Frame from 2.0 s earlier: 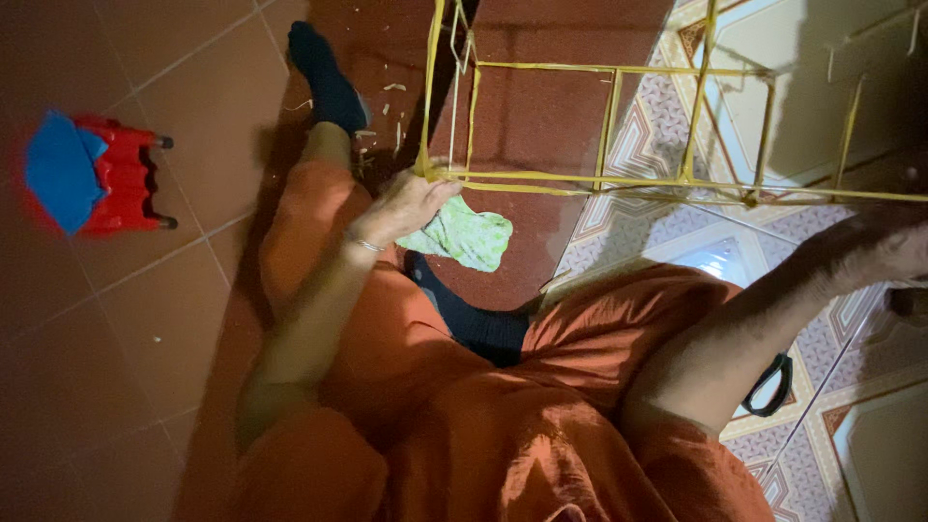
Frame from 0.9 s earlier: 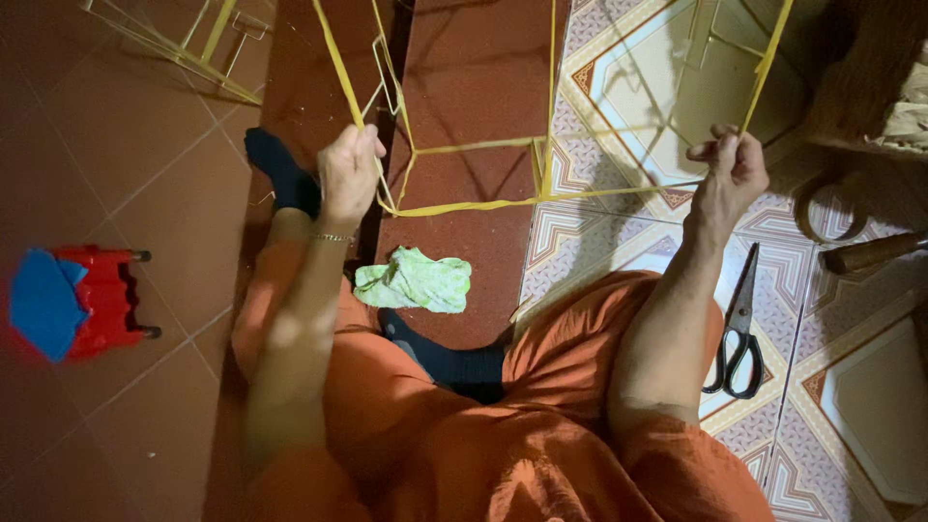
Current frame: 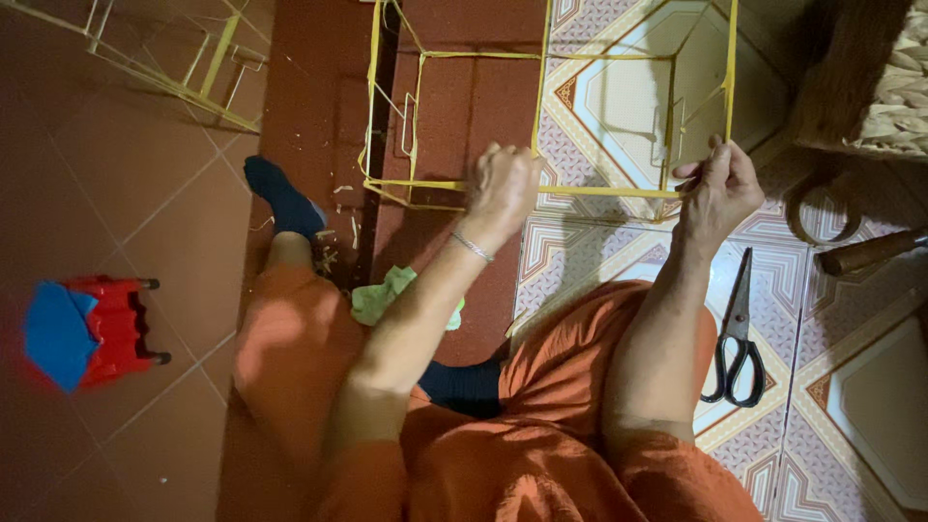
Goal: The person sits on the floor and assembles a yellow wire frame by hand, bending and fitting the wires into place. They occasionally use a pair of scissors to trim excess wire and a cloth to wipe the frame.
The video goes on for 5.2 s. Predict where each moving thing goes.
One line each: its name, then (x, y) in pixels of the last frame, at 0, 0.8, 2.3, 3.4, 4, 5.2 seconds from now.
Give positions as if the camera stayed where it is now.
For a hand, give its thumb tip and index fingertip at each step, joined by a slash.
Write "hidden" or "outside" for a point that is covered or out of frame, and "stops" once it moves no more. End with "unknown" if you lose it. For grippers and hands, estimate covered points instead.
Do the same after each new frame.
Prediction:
yellow wire box frame: (545, 90) (550, 94) (537, 78) (534, 80) (517, 75) (520, 75)
left hand: (535, 158)/(529, 170) (583, 193)/(575, 176) (668, 184)/(658, 190) (671, 171)/(667, 166) (698, 64)/(681, 80) (697, 10)/(709, 34)
right hand: (724, 145)/(709, 139) (739, 148)/(749, 128) (694, 173)/(715, 147) (698, 173)/(704, 166) (683, 175)/(678, 175) (696, 156)/(674, 173)

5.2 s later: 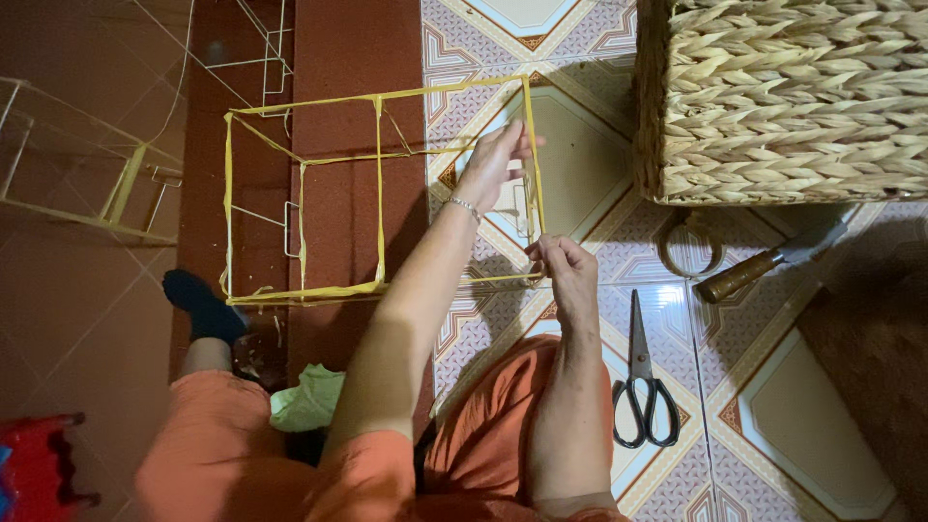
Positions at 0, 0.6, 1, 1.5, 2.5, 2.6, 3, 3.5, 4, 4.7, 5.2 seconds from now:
yellow wire box frame: (381, 191) (379, 193) (376, 187) (371, 177) (385, 182) (388, 183) (405, 186) (398, 185) (406, 184) (410, 181) (406, 176)
left hand: (518, 120)/(536, 135) (533, 127)/(527, 141) (534, 95)/(523, 110) (518, 61)/(527, 80) (494, 244)/(492, 237) (456, 259)/(462, 250) (378, 278)/(376, 269) (392, 281)/(390, 269) (412, 267)/(411, 277) (403, 264)/(402, 267) (404, 264)/(388, 271)
right hand: (545, 237)/(533, 252) (541, 242)/(533, 251) (537, 242)/(538, 263) (535, 250)/(538, 257) (554, 228)/(532, 236) (558, 225)/(542, 231) (583, 212)/(607, 193) (448, 257)/(445, 262) (433, 267)/(434, 260) (430, 267)/(430, 258) (429, 260)/(437, 262)

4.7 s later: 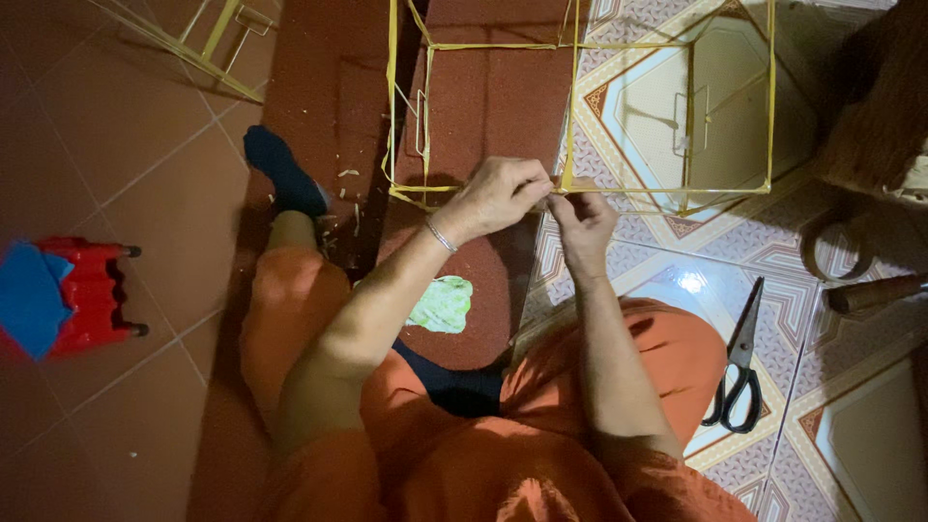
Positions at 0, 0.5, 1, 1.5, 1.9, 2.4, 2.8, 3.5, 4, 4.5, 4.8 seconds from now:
yellow wire box frame: (576, 87) (571, 80) (577, 76) (566, 81) (567, 86) (564, 92) (558, 115) (575, 89) (579, 93) (575, 88) (548, 63)
left hand: (547, 184)/(539, 187) (545, 183)/(518, 188) (525, 175)/(519, 173) (501, 178)/(498, 180) (502, 181)/(496, 188) (499, 179)/(468, 192) (480, 109)/(452, 131) (510, 130)/(513, 115) (516, 205)/(516, 206) (549, 208)/(546, 200) (540, 161)/(536, 166)
right hand: (555, 195)/(557, 185) (556, 187)/(564, 192) (544, 189)/(551, 189) (543, 196)/(545, 191) (544, 195)/(545, 193) (542, 191)/(540, 179) (546, 192)/(566, 164) (571, 174)/(583, 173) (570, 174)/(593, 151) (572, 173)/(603, 133) (688, 181)/(715, 172)

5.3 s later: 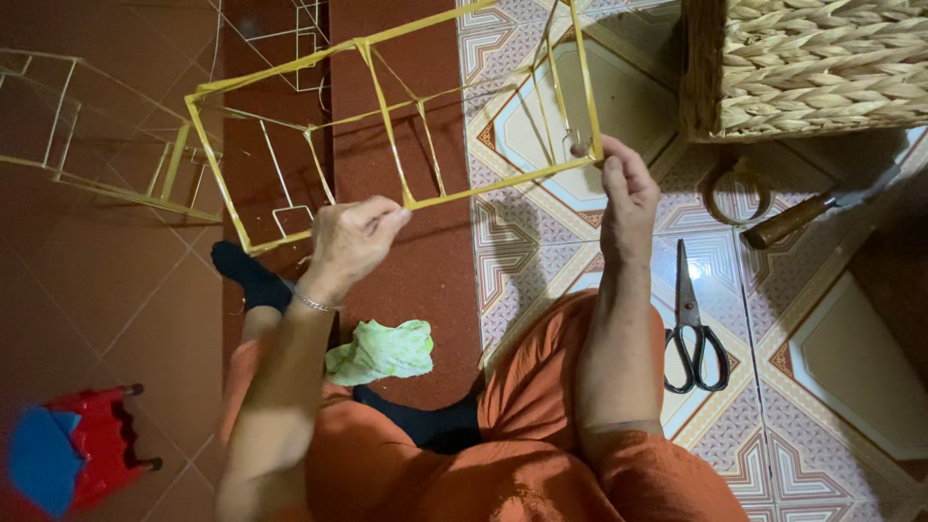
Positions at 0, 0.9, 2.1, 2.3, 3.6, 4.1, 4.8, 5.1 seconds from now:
yellow wire box frame: (399, 123) (382, 118) (381, 129) (383, 125) (383, 131) (378, 137) (364, 137) (380, 127)
left hand: (403, 208)/(396, 215) (536, 193)/(530, 154) (204, 281)/(195, 260) (166, 268)/(132, 262) (499, 184)/(482, 178) (468, 188)/(461, 194) (467, 178)/(441, 180) (485, 201)/(488, 201)
right hand: (614, 157)/(602, 138) (572, 179)/(557, 173) (572, 169)/(558, 178) (573, 166)/(560, 176) (545, 176)/(539, 175) (549, 181)/(564, 137) (599, 169)/(591, 166) (554, 203)/(552, 195)

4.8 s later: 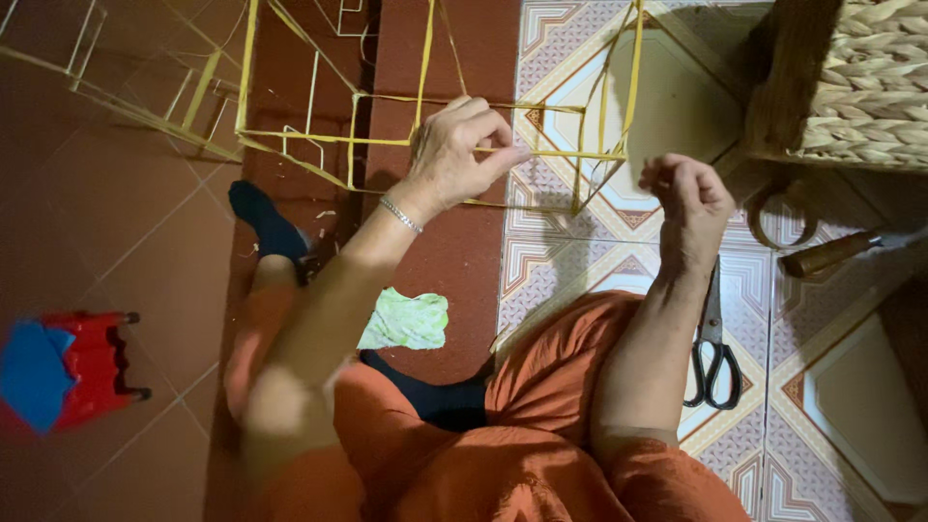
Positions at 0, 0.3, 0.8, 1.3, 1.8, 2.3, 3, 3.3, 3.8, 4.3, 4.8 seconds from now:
yellow wire box frame: (432, 90) (438, 84) (428, 81) (431, 83) (495, 95) (500, 89) (494, 107) (496, 101) (532, 94) (518, 116) (510, 118)
left hand: (532, 153)/(504, 151) (544, 181)/(548, 182) (586, 194)/(584, 199) (434, 222)/(423, 230) (247, 228)/(206, 197) (337, 169)/(346, 176) (371, 199)/(374, 189) (398, 190)/(403, 202) (438, 201)/(443, 198) (512, 265)/(513, 262) (518, 271)/(513, 270)
right hand: (666, 167)/(657, 163) (605, 196)/(604, 188) (600, 197)/(611, 182) (596, 203)/(605, 190) (612, 201)/(617, 189) (632, 190)/(631, 190) (604, 164)/(610, 144) (589, 167)/(607, 144) (576, 162)/(566, 167) (588, 160)/(571, 169) (587, 161)/(568, 165)

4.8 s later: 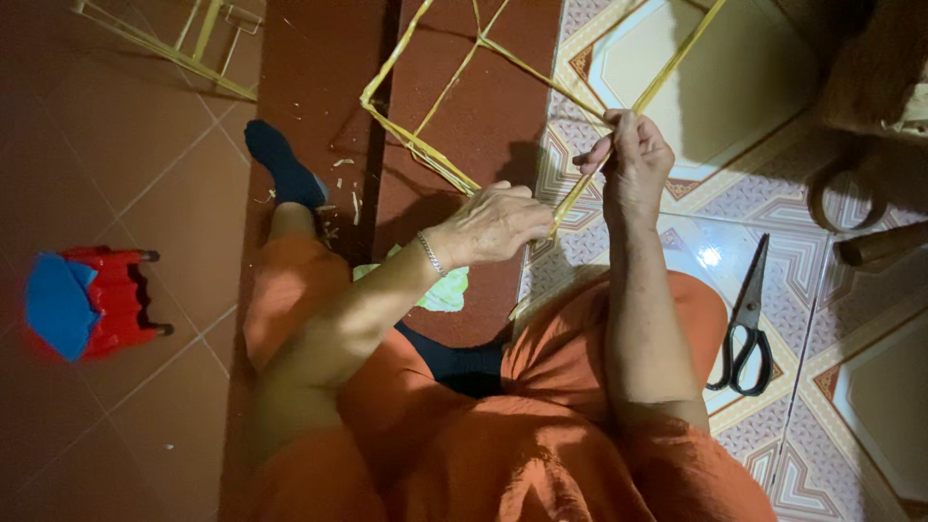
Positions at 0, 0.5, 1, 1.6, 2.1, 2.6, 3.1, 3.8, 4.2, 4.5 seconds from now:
yellow wire box frame: (551, 61) (523, 33) (534, 29) (530, 38) (541, 46) (540, 46) (542, 48) (540, 66) (531, 64) (540, 66)
left hand: (547, 231)/(542, 231) (602, 204)/(588, 196) (614, 189)/(586, 169) (532, 162)/(529, 165) (521, 149)/(529, 142) (501, 174)/(506, 173) (496, 180)/(509, 172) (491, 179)/(494, 181) (506, 146)/(493, 153) (504, 100)/(483, 105)
right hand: (631, 114)/(608, 118) (629, 119)/(622, 102) (639, 141)/(627, 149) (640, 138)/(629, 143) (664, 126)/(650, 130) (665, 125)/(652, 129) (667, 126)/(653, 129) (670, 132)/(668, 127) (679, 132)/(666, 121) (672, 144)/(662, 124)

